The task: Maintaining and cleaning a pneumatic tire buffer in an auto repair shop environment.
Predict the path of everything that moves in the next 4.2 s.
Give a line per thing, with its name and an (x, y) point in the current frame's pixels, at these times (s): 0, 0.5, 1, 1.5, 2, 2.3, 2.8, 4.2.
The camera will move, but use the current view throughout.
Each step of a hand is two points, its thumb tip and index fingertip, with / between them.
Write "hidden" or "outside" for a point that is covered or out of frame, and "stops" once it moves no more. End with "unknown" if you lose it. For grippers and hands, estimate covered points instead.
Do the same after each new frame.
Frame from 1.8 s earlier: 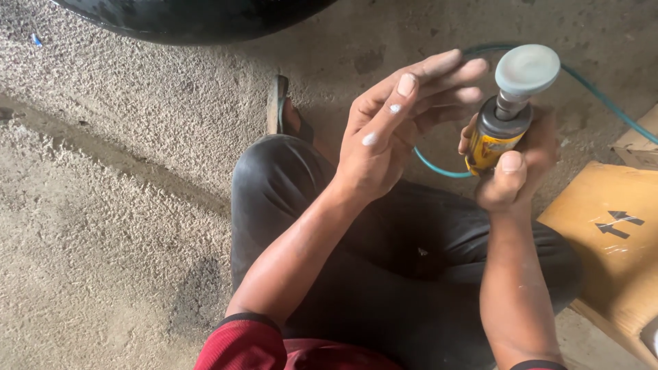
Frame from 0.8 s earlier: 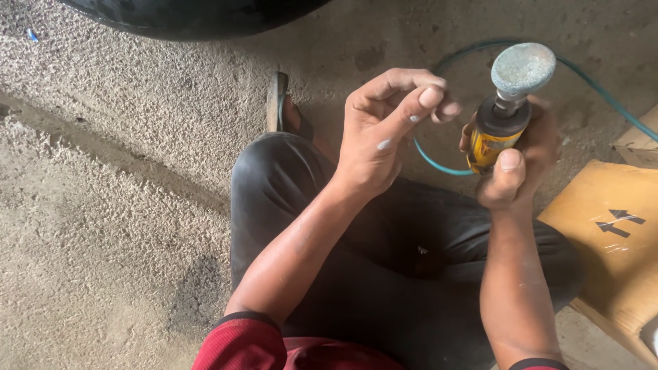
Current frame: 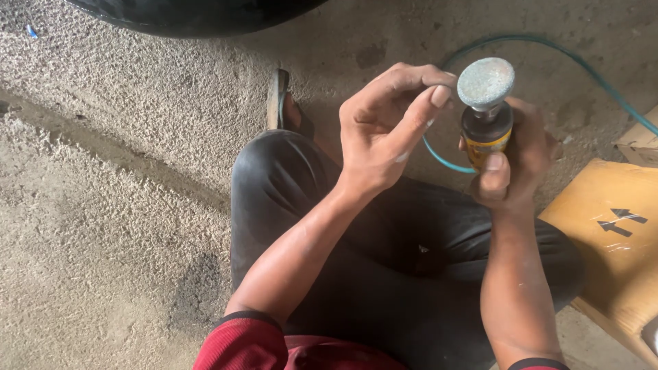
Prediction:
left hand: (439, 98)/(446, 91) (437, 90)/(439, 78) (439, 88)/(438, 75) (434, 88)/(437, 74) (440, 90)/(440, 76) (442, 89)/(440, 76) (440, 88)/(441, 77) (427, 90)/(433, 82)
right hand: (496, 151)/(487, 112) (495, 149)/(491, 101) (497, 148)/(492, 103) (495, 144)/(493, 101) (492, 146)/(491, 104) (491, 145)/(492, 104) (488, 149)/(493, 103) (503, 151)/(503, 106)

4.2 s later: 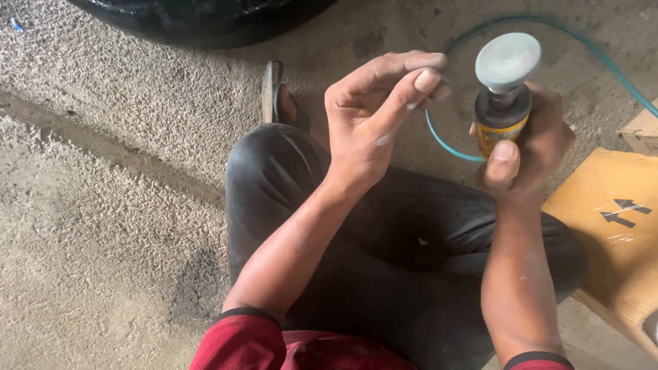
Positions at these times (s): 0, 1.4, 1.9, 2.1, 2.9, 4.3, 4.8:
left hand: (426, 79)/(433, 71) (419, 149)/(426, 152) (422, 148)/(425, 149) (394, 144)/(403, 155) (344, 131)/(404, 158) (397, 137)/(409, 145) (418, 91)/(422, 99)
right hand: (506, 143)/(508, 94) (508, 141)/(514, 100) (509, 144)/(516, 100) (507, 146)/(516, 102) (498, 151)/(508, 101) (496, 142)/(506, 95) (497, 154)/(499, 111)

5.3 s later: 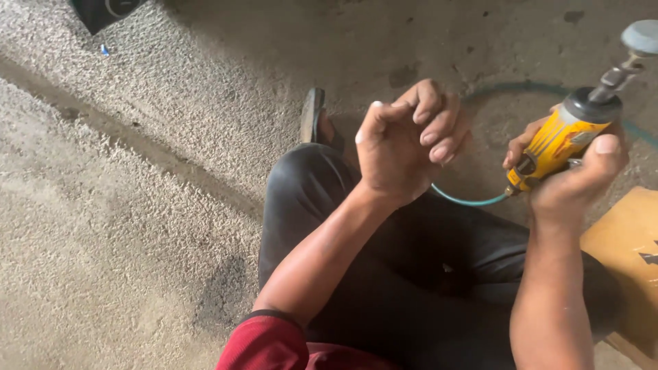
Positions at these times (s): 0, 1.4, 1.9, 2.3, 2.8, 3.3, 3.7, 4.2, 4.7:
yellow pneumatic tire buffer: (571, 125) (641, 136) (624, 133) (617, 132) stops
left hand: (406, 103)/(417, 134) (533, 165)/(526, 176) (528, 217)/(514, 201) (516, 228)/(508, 207) (512, 226)/(503, 209) (516, 227)/(501, 204) (517, 223)/(505, 202) (517, 223)/(509, 201) (519, 225)/(494, 208)
right hand: (620, 140)/(557, 127) outside/(623, 124) outside/(610, 124) outside/(603, 122) outside/(610, 119) outside/(607, 123) outside/(604, 124) outside/(605, 125) outside/(605, 126)

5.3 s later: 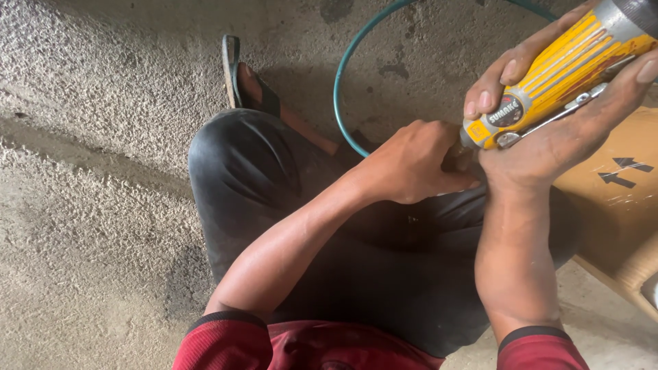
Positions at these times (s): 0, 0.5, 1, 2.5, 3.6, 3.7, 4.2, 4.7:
yellow pneumatic tire buffer: (561, 64) (560, 65) (562, 63) (642, 49) (506, 5) stops
left hand: (473, 185)/(447, 167) (471, 184)/(448, 166) (471, 185)/(453, 161) (410, 56)/(406, 15) (406, 51)/(399, 11) (405, 51)/(399, 11) (404, 47)/(399, 11) (403, 46)/(400, 11)
right hand: outside/(547, 55) outside/(549, 57) outside/(551, 51) (649, 40)/(644, 26) (458, 9)/outside (459, 9)/outside (462, 6)/outside (464, 3)/outside

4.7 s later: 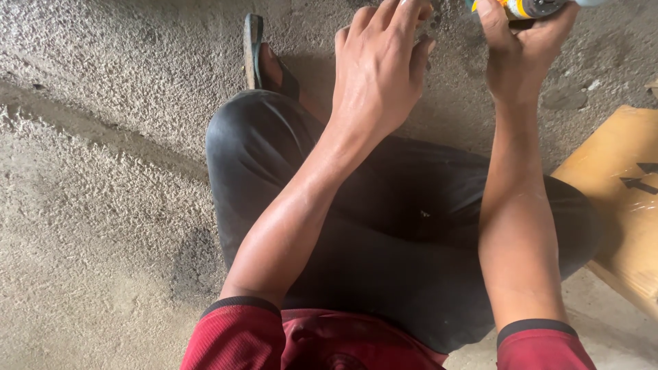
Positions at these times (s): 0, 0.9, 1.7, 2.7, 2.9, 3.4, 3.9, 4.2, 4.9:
yellow pneumatic tire buffer: (528, 6) (530, 6) (530, 9) (533, 13) (583, 11) hidden hidden hidden hidden
left hand: (425, 41)/(424, 5) (425, 43)/(424, 9) (425, 45)/(422, 12) (423, 46)/(423, 15) (424, 46)/(423, 15) (422, 52)/(424, 19) stops
right hand: (486, 6)/outside (490, 5)/outside (493, 4)/outside (495, 13)/outside (537, 4)/outside (584, 6)/(588, 29) (594, 9)/(598, 31) (591, 7)/(597, 31) (589, 11)/(598, 38)

